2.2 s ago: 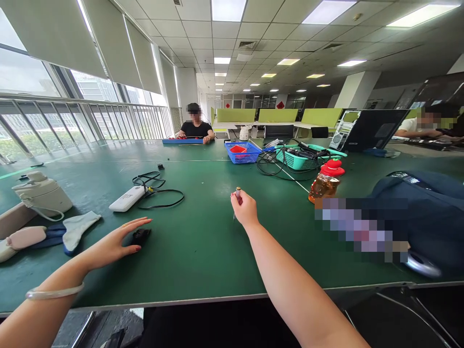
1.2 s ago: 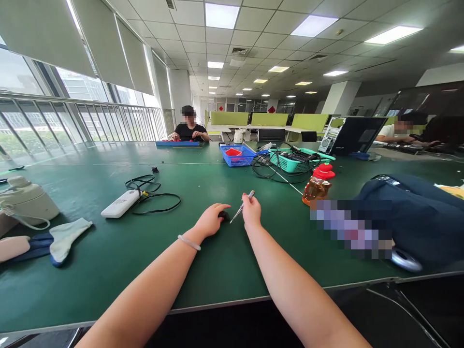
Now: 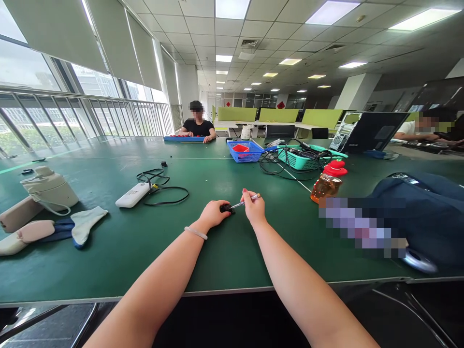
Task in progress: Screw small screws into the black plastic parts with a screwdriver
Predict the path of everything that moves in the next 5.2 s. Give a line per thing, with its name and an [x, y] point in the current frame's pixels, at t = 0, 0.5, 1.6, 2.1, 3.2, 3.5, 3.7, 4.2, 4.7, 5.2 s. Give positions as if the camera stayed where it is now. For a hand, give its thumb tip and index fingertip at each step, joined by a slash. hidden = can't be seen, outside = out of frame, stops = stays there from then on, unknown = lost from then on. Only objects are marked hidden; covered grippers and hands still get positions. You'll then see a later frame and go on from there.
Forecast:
silver precision screwdriver: [245, 201] [243, 203] [227, 213] [238, 207] [227, 208] [245, 200] [245, 201] [247, 199] [247, 201] [245, 202]
right hand: [244, 189]/[243, 203] [237, 194]/[237, 208] [218, 210]/[227, 220] [228, 199]/[233, 215] [219, 204]/[225, 215] [240, 190]/[238, 206] [242, 190]/[239, 205] [243, 189]/[240, 202] [245, 189]/[241, 204] [240, 191]/[238, 206]

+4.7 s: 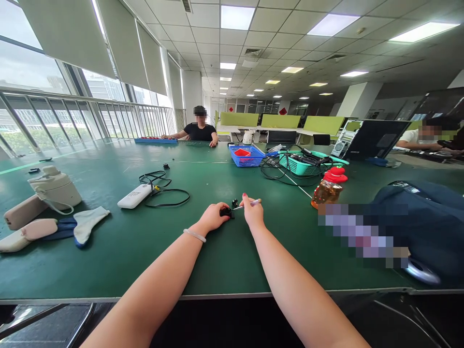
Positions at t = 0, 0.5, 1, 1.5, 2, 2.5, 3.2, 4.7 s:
black plastic housing: [225, 213] [225, 213] [225, 212] [226, 212] [226, 211] [223, 211] [226, 214] [218, 222]
left hand: [228, 218]/[230, 208] [228, 219]/[229, 209] [228, 219]/[229, 210] [228, 219]/[229, 209] [229, 216]/[232, 208] [219, 206]/[222, 201] [231, 218]/[232, 208] [221, 226]/[224, 220]
right hand: [245, 192]/[241, 207] [240, 195]/[238, 210] [233, 200]/[233, 214] [234, 198]/[234, 211] [234, 198]/[233, 208] [252, 192]/[245, 197] [245, 194]/[240, 200] [240, 194]/[238, 208]

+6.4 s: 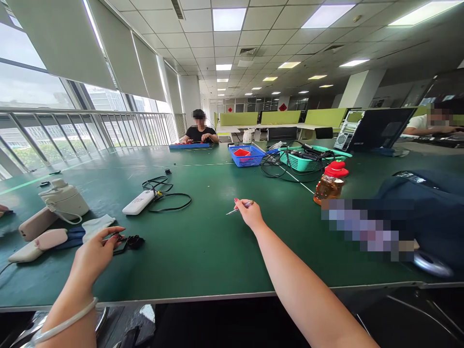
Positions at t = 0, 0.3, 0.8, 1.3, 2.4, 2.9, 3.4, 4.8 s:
black plastic housing: [129, 244] [134, 241] [136, 242] [138, 243] [141, 241] [141, 243] [138, 241] [227, 211]
small black plastic insert: [116, 236] [129, 236] hidden hidden hidden hidden hidden hidden
left hand: [116, 233]/[124, 229] [131, 236]/[135, 230] [139, 238]/[143, 234] [129, 241]/[131, 235] [143, 243]/[151, 228] [148, 245]/[151, 228] [142, 243]/[146, 233] [230, 214]/[232, 203]
right hand: [235, 198]/[235, 211] [235, 198]/[236, 211] [235, 197]/[235, 210] [235, 197]/[235, 210] [235, 198]/[236, 211] [235, 198]/[235, 210] [234, 198]/[234, 211] [239, 211]/[242, 216]

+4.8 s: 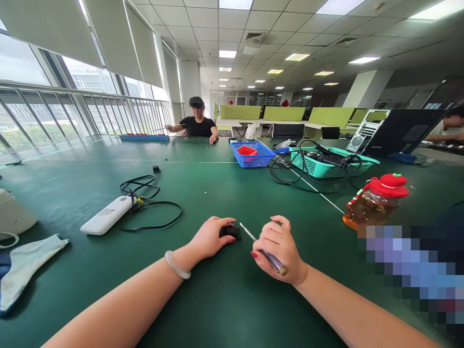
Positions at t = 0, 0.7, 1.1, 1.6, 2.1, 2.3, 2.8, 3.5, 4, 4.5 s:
silver precision screwdriver: [265, 251] [253, 264] [245, 272] [246, 270] [254, 262] [249, 268] [253, 264] [257, 246] [270, 228] [261, 237]
right hand: [253, 249]/[256, 255] [245, 259]/[245, 261] [242, 266]/[243, 270] [242, 267]/[243, 270] [247, 257]/[245, 261] [245, 263]/[244, 266] [247, 257]/[246, 263] [252, 244]/[248, 247] [261, 227]/[257, 229] [254, 235]/[250, 238]

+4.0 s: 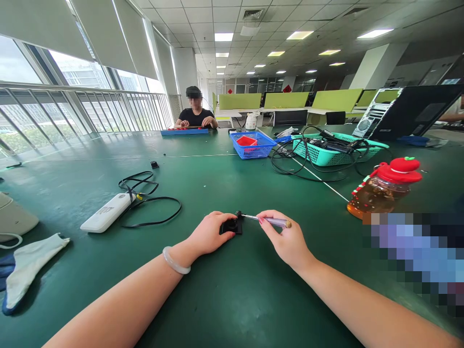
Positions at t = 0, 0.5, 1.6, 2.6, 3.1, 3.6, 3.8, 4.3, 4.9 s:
silver precision screwdriver: [269, 220] [259, 230] [261, 235] [263, 221] [261, 223] [272, 221] [270, 222] [274, 231] [273, 232]
black plastic housing: [231, 227] [232, 228] [231, 229] [229, 227] [228, 227] [229, 230] [215, 234] [176, 244] [117, 258]
small black plastic insert: [239, 215] [239, 216] [239, 216] [239, 216] [239, 216] hidden hidden hidden [133, 248]
left hand: [233, 234]/[237, 218] [234, 236]/[237, 219] [234, 236]/[237, 219] [221, 220]/[226, 217] [232, 231]/[236, 223] [237, 237]/[240, 224] [235, 235]/[238, 231] [197, 256]/[202, 255] [131, 256]/[128, 250]
right hand: [259, 220]/[256, 222] [252, 228]/[249, 231] [253, 233]/[250, 237] [258, 221]/[252, 218] [256, 223]/[249, 221] [267, 217]/[261, 222] [266, 218]/[260, 225] [265, 223]/[270, 241] [264, 223]/[268, 240]

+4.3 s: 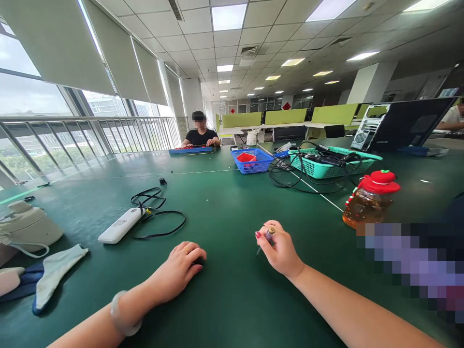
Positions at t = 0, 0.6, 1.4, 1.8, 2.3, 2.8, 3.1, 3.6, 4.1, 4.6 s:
black plastic housing: [181, 252] [131, 264] [132, 267] [133, 266] [133, 266] [134, 266] [135, 268] [132, 273] [131, 274] [131, 279]
small black plastic insert: hidden [145, 256] hidden hidden hidden hidden hidden [135, 259] stops
left hand: [199, 264]/[204, 264] [143, 263]/[140, 258] [140, 265]/[142, 253] [140, 265]/[144, 252] [140, 265]/[145, 253] [139, 265]/[143, 253] [137, 268]/[141, 253] [133, 276]/[140, 262] [135, 278]/[142, 266] [130, 268]/[136, 258]

